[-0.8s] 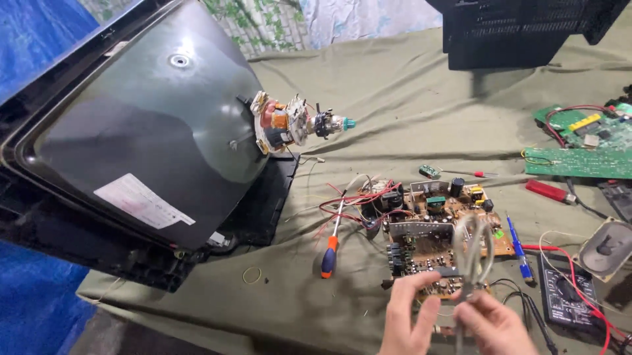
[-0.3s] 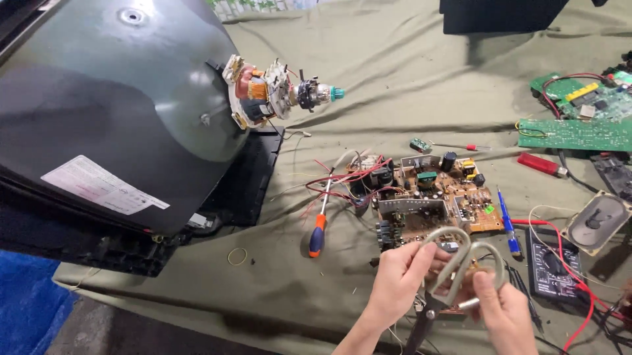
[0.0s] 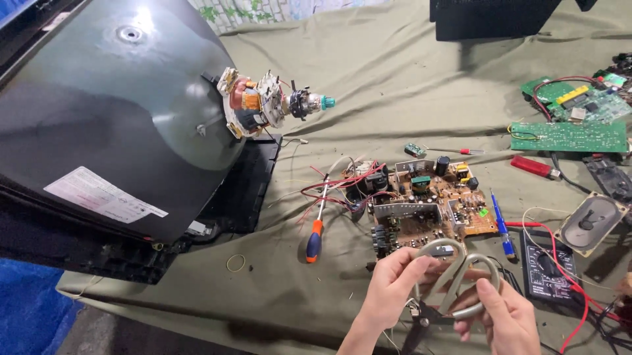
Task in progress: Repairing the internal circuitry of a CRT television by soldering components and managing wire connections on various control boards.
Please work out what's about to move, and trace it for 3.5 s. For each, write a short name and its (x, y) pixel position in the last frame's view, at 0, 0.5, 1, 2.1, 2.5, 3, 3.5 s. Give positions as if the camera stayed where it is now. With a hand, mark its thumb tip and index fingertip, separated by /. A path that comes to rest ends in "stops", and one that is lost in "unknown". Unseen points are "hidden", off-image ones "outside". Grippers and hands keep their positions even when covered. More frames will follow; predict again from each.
scissors with grey-green loop handles: (439, 299) (445, 333) (438, 305) (406, 253) (403, 256) (395, 254) (387, 275)
left hand: (428, 260)/(438, 265) (446, 267)/(444, 288) (390, 232)/(400, 248) (403, 275)/(399, 212) (408, 269)/(393, 211) (405, 264)/(381, 209) (389, 267)/(418, 255)
right hand: (481, 282)/(464, 288) (462, 286)/(467, 308) (511, 262)/(491, 282) (467, 284)/(466, 299) (461, 287)/(455, 300) (456, 293)/(447, 299) (493, 303)/(501, 283)

